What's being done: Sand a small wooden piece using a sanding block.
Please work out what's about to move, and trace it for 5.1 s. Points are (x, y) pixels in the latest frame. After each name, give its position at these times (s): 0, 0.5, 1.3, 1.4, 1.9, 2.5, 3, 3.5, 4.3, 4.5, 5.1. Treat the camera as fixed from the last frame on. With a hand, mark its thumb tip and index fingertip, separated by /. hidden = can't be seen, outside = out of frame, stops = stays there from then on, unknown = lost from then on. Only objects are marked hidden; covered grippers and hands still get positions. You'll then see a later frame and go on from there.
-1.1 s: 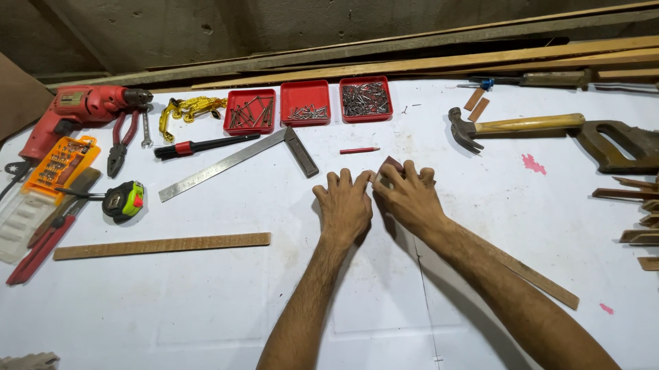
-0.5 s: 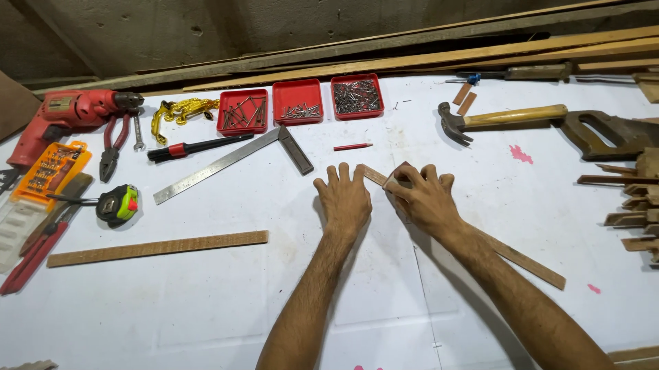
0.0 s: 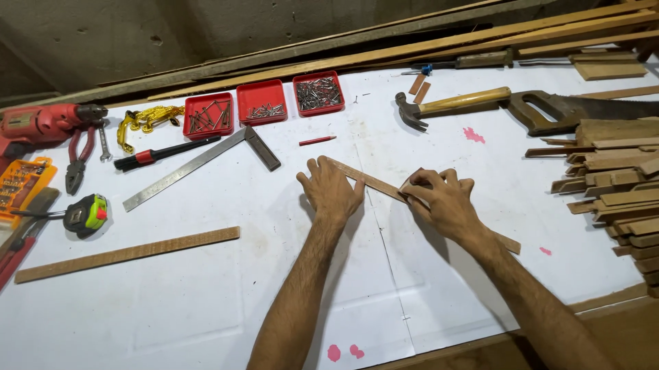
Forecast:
thin wooden strip: (421, 203) (420, 203) (431, 210) (429, 212) (391, 188) (353, 198) (339, 201) (376, 174) (340, 193) (276, 208) (99, 257)
sandpaper sanding block: (416, 186) (358, 157) (382, 168) (401, 169) (451, 196) (362, 174) (362, 169) (431, 154) (439, 181) (441, 189) hidden
left hand: (361, 182)/(330, 180) (358, 183)/(316, 145) (365, 189)/(327, 155) (372, 193)/(349, 164) (384, 195)/(378, 193) (343, 204)/(351, 201) (331, 205)/(338, 200) (356, 187)/(358, 191) (341, 202)/(336, 191) (279, 219)/(277, 204) (101, 261)/(101, 250)
right hand: (408, 205)/(405, 196) (353, 177)/(349, 170) (377, 186)/(372, 178) (400, 185)/(393, 173) (444, 208)/(446, 187) (359, 193)/(358, 178) (358, 188)/(356, 174) (425, 166)/(430, 151) (403, 188)/(401, 182) (343, 205)/(343, 200) (170, 251)/(172, 243)

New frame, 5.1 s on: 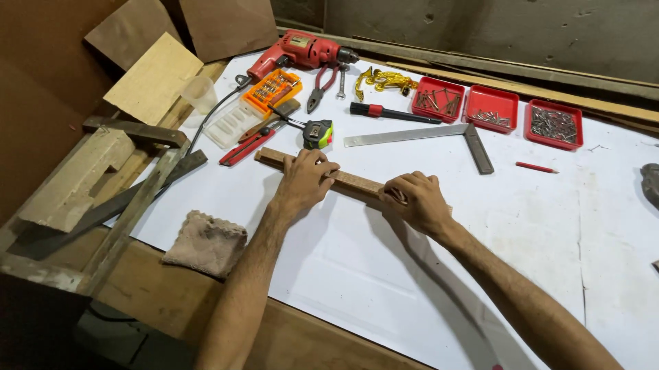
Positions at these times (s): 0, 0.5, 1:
thin wooden strip: (334, 175) (318, 171) (319, 169)

